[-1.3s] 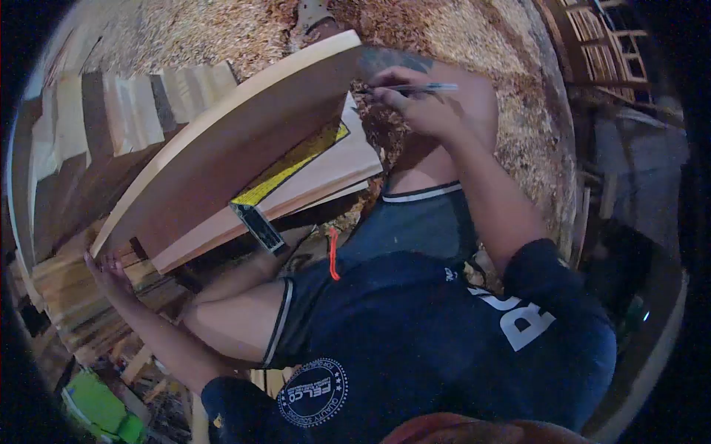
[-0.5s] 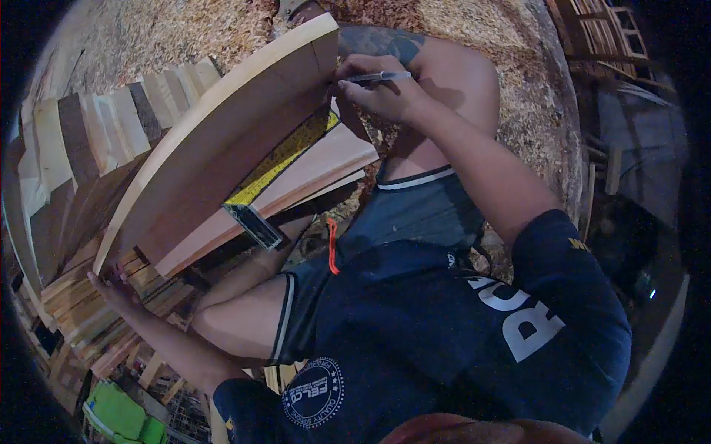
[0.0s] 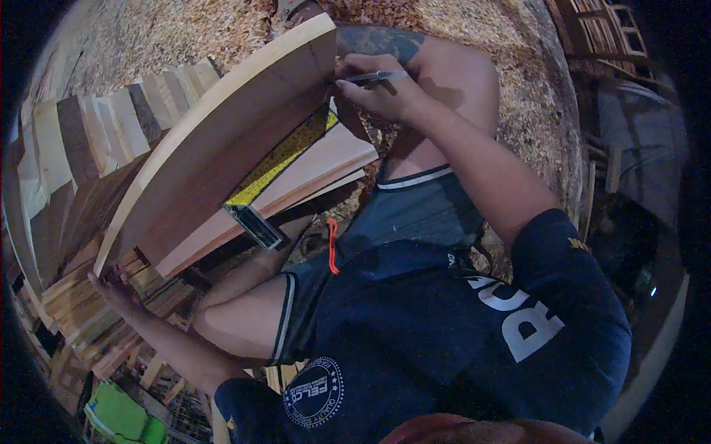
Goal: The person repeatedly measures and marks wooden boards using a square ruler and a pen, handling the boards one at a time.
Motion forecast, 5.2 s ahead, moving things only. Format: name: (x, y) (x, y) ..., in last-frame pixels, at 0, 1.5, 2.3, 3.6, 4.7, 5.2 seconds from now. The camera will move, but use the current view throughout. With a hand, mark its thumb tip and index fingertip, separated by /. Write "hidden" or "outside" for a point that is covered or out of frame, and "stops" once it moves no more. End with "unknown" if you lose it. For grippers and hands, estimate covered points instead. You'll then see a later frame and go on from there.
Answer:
yellow try square: (271, 172) (271, 172) (280, 170) (326, 124) (326, 118) (322, 113)
clear ballpoint pen: (370, 77) hidden hidden (368, 38) (358, 57) (381, 129)

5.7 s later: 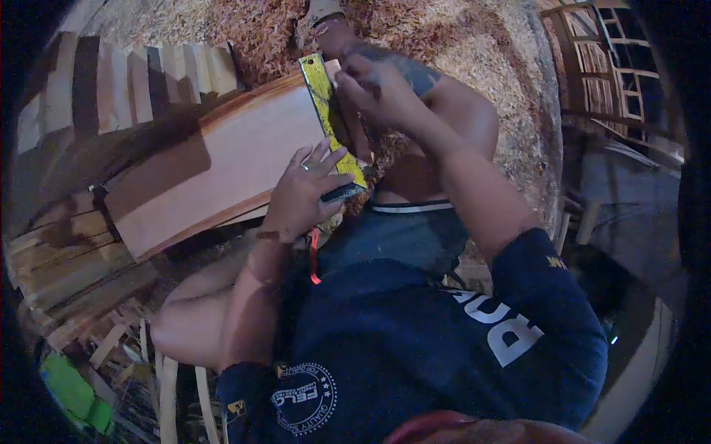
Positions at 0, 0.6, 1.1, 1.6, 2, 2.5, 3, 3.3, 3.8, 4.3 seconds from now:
reddish wooden board: (228, 161) (228, 161) (228, 161) (228, 161) (228, 161) (195, 192) (111, 268) (84, 290) (115, 337) (114, 340)
yellow try square: (331, 125) (262, 161) (236, 164) (327, 55) (333, 68) (355, 74) hidden hidden (156, 164) (149, 157)
clear ballpoint pen: (364, 80) (392, 102) (312, 193) (331, 153) (344, 129) (403, 193) outside (80, 324) (267, 228) (243, 214)
left hand: (337, 202)/(349, 178) (253, 189)/(244, 169) (189, 192)/(205, 183) (157, 216)/(168, 213) (188, 239)/(198, 243) (145, 264)/(156, 233) (134, 326)/(124, 292) (127, 354)/(117, 333) (143, 325)/(137, 316) (136, 326)/(132, 323)
right hand: (340, 81)/(346, 78) (370, 95)/(371, 89) (308, 169)/(298, 139) (342, 125)/(354, 125) (334, 116)/(354, 98) (326, 167)/(374, 119) (104, 422)/(81, 410) (56, 323)/(57, 282) (203, 221)/(211, 192) (193, 216)/(181, 171)

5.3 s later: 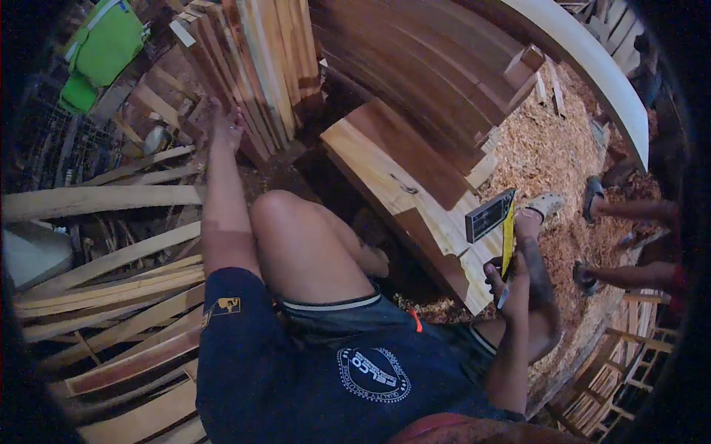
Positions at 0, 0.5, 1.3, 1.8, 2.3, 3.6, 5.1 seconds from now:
yellowish board with a dark knot: (417, 189) (417, 189) (436, 214) (442, 215) (472, 228) stops
yellow try square: (508, 228) (502, 229) (523, 259) (530, 249) (517, 259) (513, 264) (509, 263)
clear ballpoint pen: (503, 295) (495, 288) (508, 289) (512, 276) (504, 292) (545, 266) (550, 290)
left hand: (213, 100)/(226, 101) (227, 82)/(227, 94) (357, 125)/(350, 120) (334, 143)/(322, 133) (516, 231)/(524, 215) (514, 254)/(528, 217) (522, 233)/(523, 217)
right hand: (488, 266)/(499, 263) (488, 269)/(505, 264) (501, 283)/(515, 287) (508, 275)/(523, 276) (508, 285)/(521, 285) (541, 251)/(536, 246) (545, 277)/(542, 270)

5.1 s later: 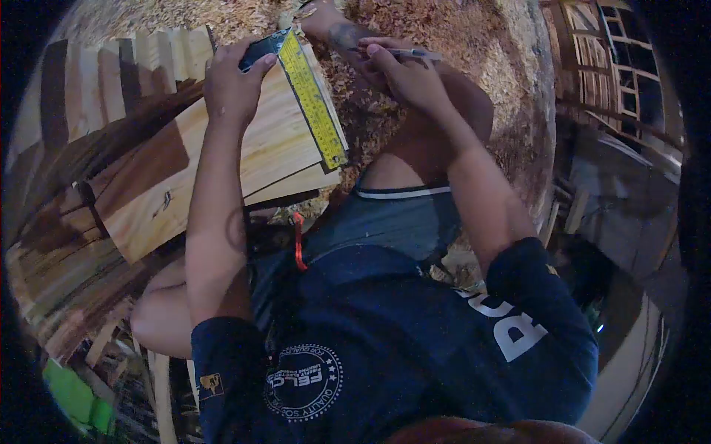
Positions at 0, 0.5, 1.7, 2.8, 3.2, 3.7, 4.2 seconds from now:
yellowish board with a dark knot: (211, 164) (211, 164) (211, 164) hidden (130, 188) (181, 159) (210, 157)
yellow try square: (308, 94) (309, 94) (305, 31) (324, 0) (364, 10) (285, 56) (224, 160)
clear ballpoint pen: (402, 52) (344, 57) (333, 87) hidden hidden (320, 114) (268, 163)
left hand: (273, 57)/(256, 43) (279, 61)/(251, 43) (264, 26)/(221, 5) unknown
right hand: (371, 51)/(362, 45) (318, 58)/(314, 48) (313, 81)/(333, 50) (323, 74)/(318, 74) (343, 65)/(327, 72) (295, 102)/(313, 71) (266, 181)/(252, 150)

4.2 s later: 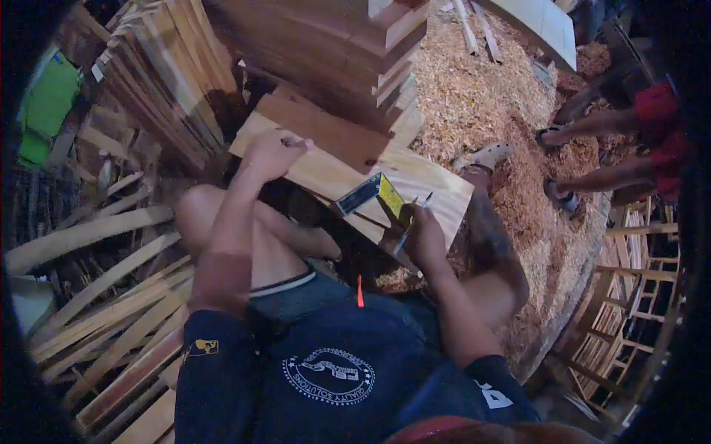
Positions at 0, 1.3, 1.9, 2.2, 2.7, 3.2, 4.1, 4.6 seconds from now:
pale wooden template board: (533, 22) (387, 109) (349, 124) (347, 124) (351, 126) (354, 127) (353, 126) (369, 129)
yellow try square: (388, 196) (404, 209) stops
clear ballpoint pen: (411, 225) (516, 221) hidden hidden hidden hidden hidden (483, 211)
left hand: (307, 148)/(288, 155) (348, 121)/(351, 131) (241, 78)/(231, 62) (243, 85)/(229, 70) stops
right hand: (399, 232)/(412, 211) (495, 202)/(503, 190) unknown

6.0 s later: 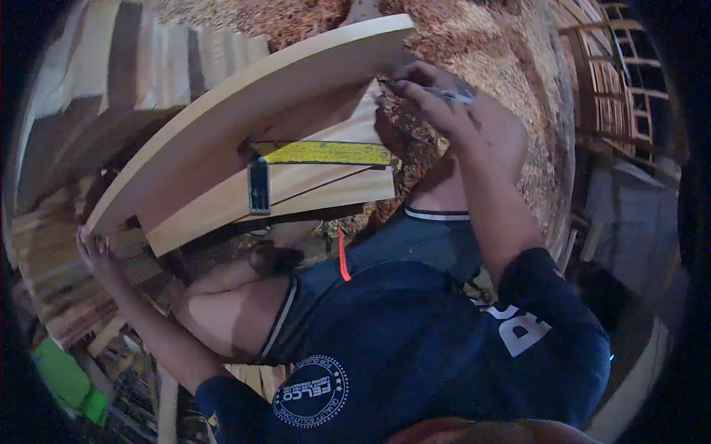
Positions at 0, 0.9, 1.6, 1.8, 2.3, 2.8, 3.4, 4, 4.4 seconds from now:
pale wooden template board: (233, 120) (234, 115) (233, 113) (234, 116) (232, 122) (198, 120) hidden hidden hidden
yellow try square: (311, 153) (311, 153) (311, 153) (311, 153) (311, 153) (311, 153) (311, 153) (311, 151) (283, 133)
clear ballpoint pen: (435, 91) (413, 94) (412, 94) (410, 92) hidden hidden hidden hidden (450, 72)
left hand: (90, 234)/(82, 227) (84, 229)/(81, 227) (82, 227)/(82, 226) (87, 230)/(82, 226) (131, 221)/(124, 217) (90, 236)/(78, 230) unknown
right hand: (401, 87)/(400, 82) (386, 89)/(385, 83) (386, 89)/(387, 85) (386, 90)/(387, 86) (400, 55)/(387, 49) (410, 52)/(400, 54) unknown

